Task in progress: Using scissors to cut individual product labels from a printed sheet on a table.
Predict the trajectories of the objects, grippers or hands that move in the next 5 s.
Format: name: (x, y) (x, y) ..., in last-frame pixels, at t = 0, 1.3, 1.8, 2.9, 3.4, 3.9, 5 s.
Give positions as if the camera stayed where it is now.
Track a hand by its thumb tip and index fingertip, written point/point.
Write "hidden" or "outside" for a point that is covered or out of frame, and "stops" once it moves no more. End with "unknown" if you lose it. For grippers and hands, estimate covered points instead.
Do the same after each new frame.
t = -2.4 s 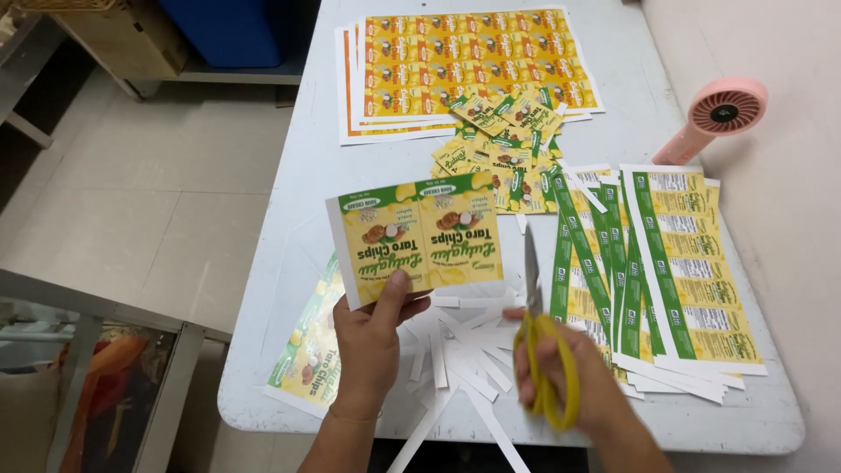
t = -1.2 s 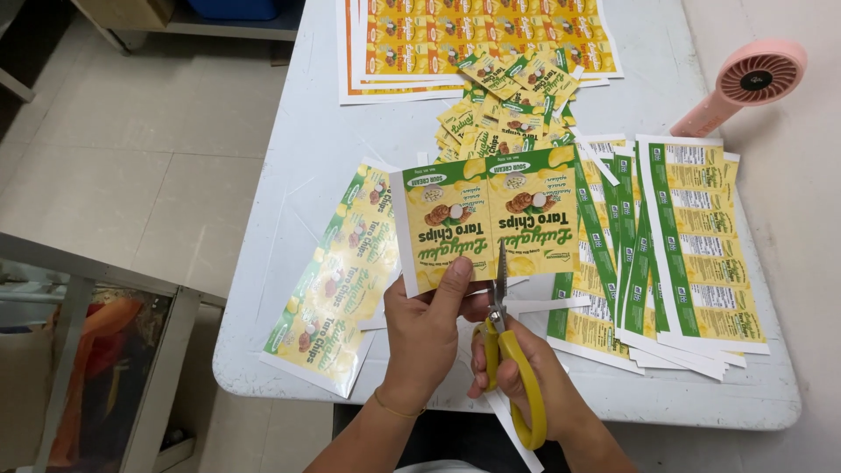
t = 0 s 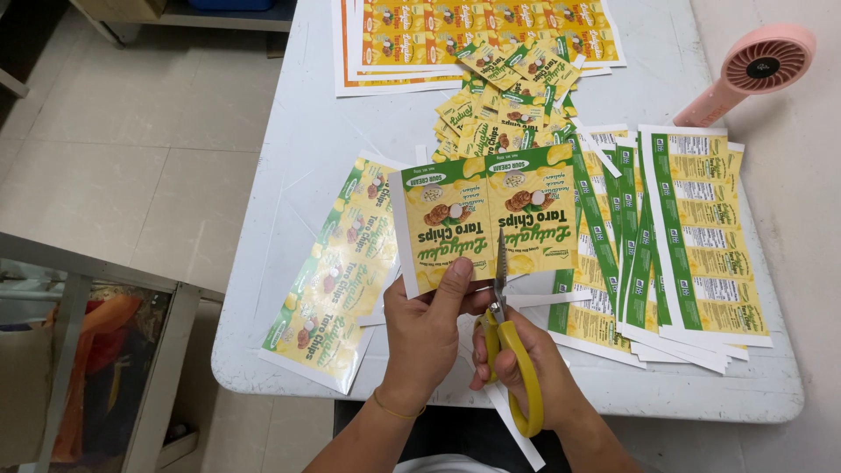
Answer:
yellow-handled scissors: (505, 328) (502, 323) (509, 325) (510, 329) (514, 334) (520, 333) (510, 245)
taro chips label with white margin: (443, 226) (444, 228) (458, 238) (461, 247) (468, 259) (474, 265) (460, 194)
taro chips label: (532, 210) (536, 210) (548, 229) (548, 238) (555, 250) (555, 257) (521, 161)
left hand: (465, 262)/(470, 263) (468, 264)/(475, 268) (457, 255)/(463, 248) (461, 262)/(467, 258) (467, 274)/(475, 270) (472, 278)/(478, 282) (464, 201)/(459, 208)
right hand: (504, 353)/(467, 323) (493, 358)/(470, 320) (504, 352)/(473, 319) (513, 357)/(474, 319) (515, 355)/(477, 309) (523, 352)/(485, 334) (501, 215)/(491, 269)

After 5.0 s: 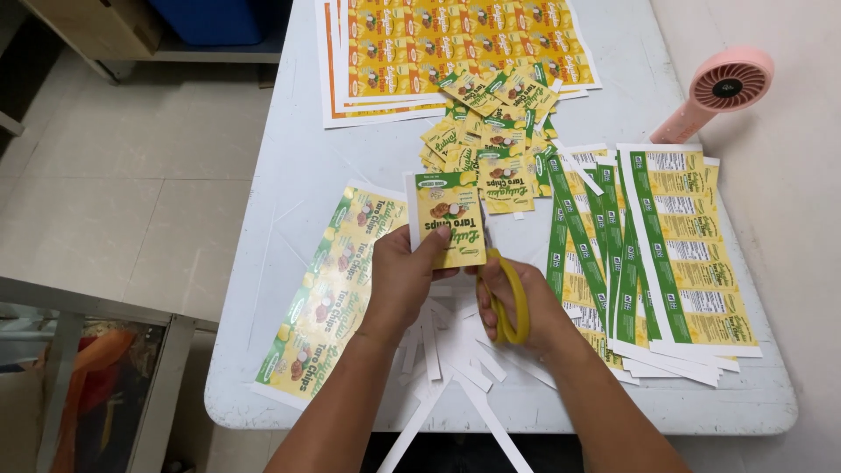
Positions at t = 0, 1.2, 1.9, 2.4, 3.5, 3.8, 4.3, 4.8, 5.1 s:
yellow-handled scissors: (497, 269) (517, 369) (500, 396) (500, 396) (497, 391) (498, 386) stops
taro chips label with white margin: (447, 221) (436, 295) (437, 287) (438, 287) (440, 287) (441, 285) (447, 293) (454, 303) (453, 303)
left hand: (450, 227)/(446, 233) (435, 315)/(448, 302) (433, 312)/(441, 294) (434, 313)/(444, 300) (436, 313)/(446, 298) (438, 311)/(447, 294) (443, 316)/(454, 306) (451, 327)/(461, 316) (450, 326)/(461, 315)
right hand: (486, 241)/(480, 293) (506, 398)/(485, 364) (513, 439)/(464, 382) (512, 438)/(463, 381) (504, 433)/(465, 385) (487, 415)/(468, 381) (512, 428)/(468, 383) (508, 426)/(472, 383) (486, 402)/(475, 379)

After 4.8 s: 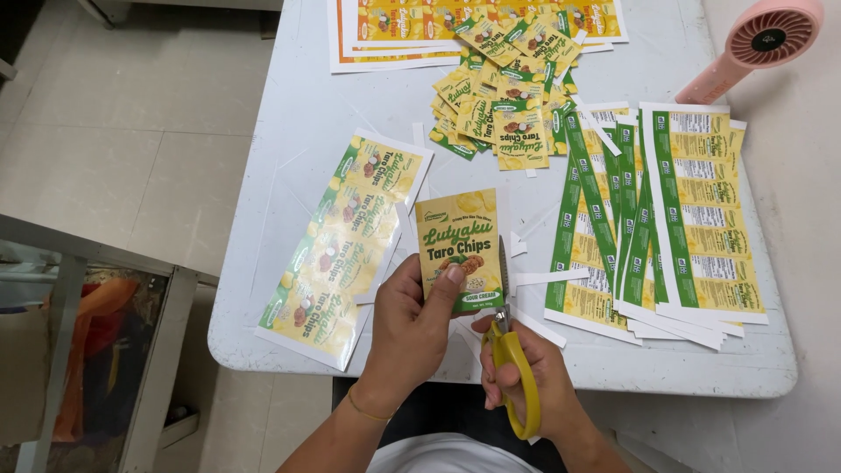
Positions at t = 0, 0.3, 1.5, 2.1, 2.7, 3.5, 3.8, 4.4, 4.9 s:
yellow-handled scissors: (506, 338) (505, 338) (512, 349) (510, 353) (543, 327) (580, 318) (589, 322) (554, 280) (613, 230)
taro chips label with white margin: (461, 251) (460, 251) (465, 284) (462, 296) (430, 240) (531, 92) stops
strip of four taro chips labels: (344, 246) (344, 246) (344, 246) (344, 246) (344, 246) (344, 246) (354, 241) (319, 212) (441, 306)
left hand: (458, 270)/(469, 262) (457, 269)/(468, 260) (464, 297)/(477, 290) (461, 310)/(472, 303) (422, 250)/(398, 246) (501, 274)/(488, 246) (389, 226)/(361, 192) (274, 219)/(273, 220) (370, 278)/(401, 278)
right hand: (510, 370)/(474, 333) (487, 352)/(476, 331) (510, 372)/(475, 343) (498, 370)/(471, 341) (557, 352)/(507, 333) (615, 335)/(540, 320) (623, 340)/(548, 323) (544, 308)/(535, 280) (553, 256)/(574, 231)

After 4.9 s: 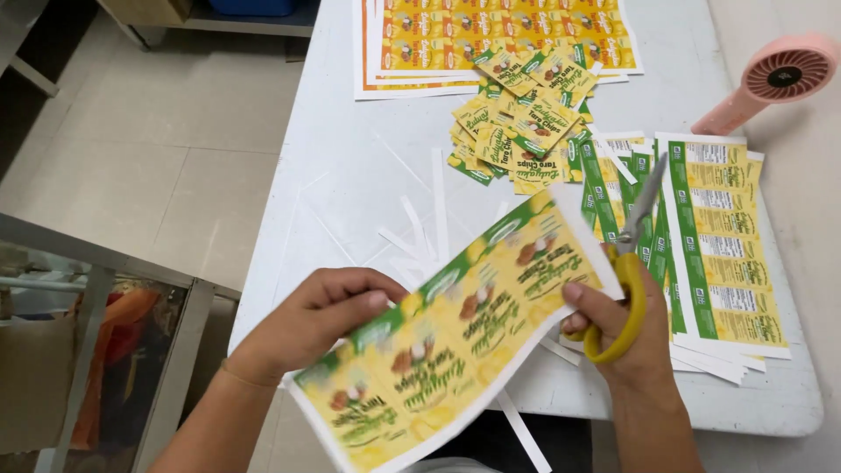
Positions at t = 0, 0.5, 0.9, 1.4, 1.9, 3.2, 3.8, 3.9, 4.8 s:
yellow-handled scissors: (626, 260) (632, 272) (544, 359) (537, 333) stops
strip of four taro chips labels: (453, 331) (433, 275) (312, 212) (324, 230) (321, 232) (322, 234) stops
left hand: (386, 302)/(415, 302) (453, 294)/(478, 305) (366, 234)/(332, 210) (378, 253)/(354, 227) (375, 256)/(348, 229) (376, 259)/(344, 233) stops
right hand: (566, 284)/(587, 259) (566, 278)/(587, 260) (573, 405)/(502, 344) (546, 377)/(501, 318) (546, 373)/(501, 319) (544, 376)/(498, 319) (543, 376)/(499, 320) (544, 376)/(499, 320) (527, 370)/(503, 322)

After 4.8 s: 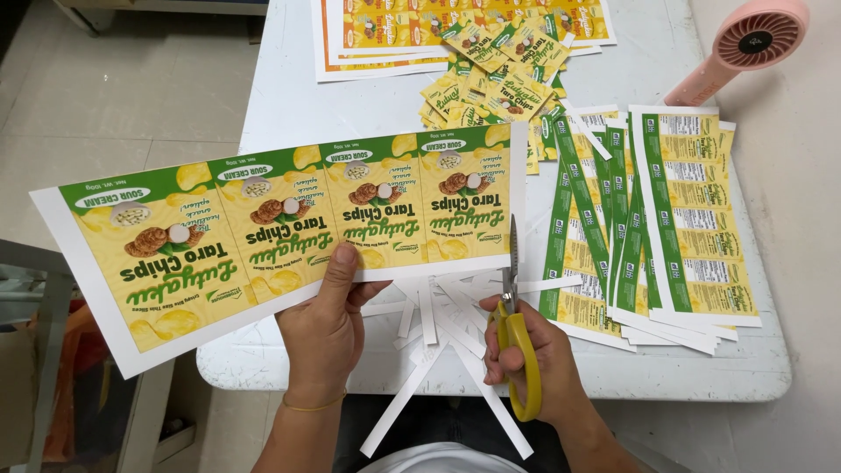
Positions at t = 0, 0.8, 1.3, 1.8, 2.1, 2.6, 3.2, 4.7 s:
yellow-handled scissors: (513, 315) (511, 315) (517, 316) (514, 315) (514, 319) (519, 325) (526, 328) (508, 361)
strip of four taro chips labels: (290, 229) (296, 230) (314, 256) (314, 256) (315, 258) (315, 270) (321, 283) (318, 326)
left hand: (348, 253)/(310, 224) (349, 253)/(303, 220) (359, 276)/(318, 242) (358, 276)/(313, 239) (358, 280)/(318, 242) (360, 293)/(317, 256) (362, 302)/(318, 265) (353, 339)/(325, 306)
right hand: (505, 355)/(481, 306) (497, 334)/(483, 306) (515, 356)/(484, 307) (495, 336)/(484, 308) (496, 352)/(485, 304) (482, 342)/(483, 310) (483, 348)/(486, 306) (478, 365)/(472, 325)

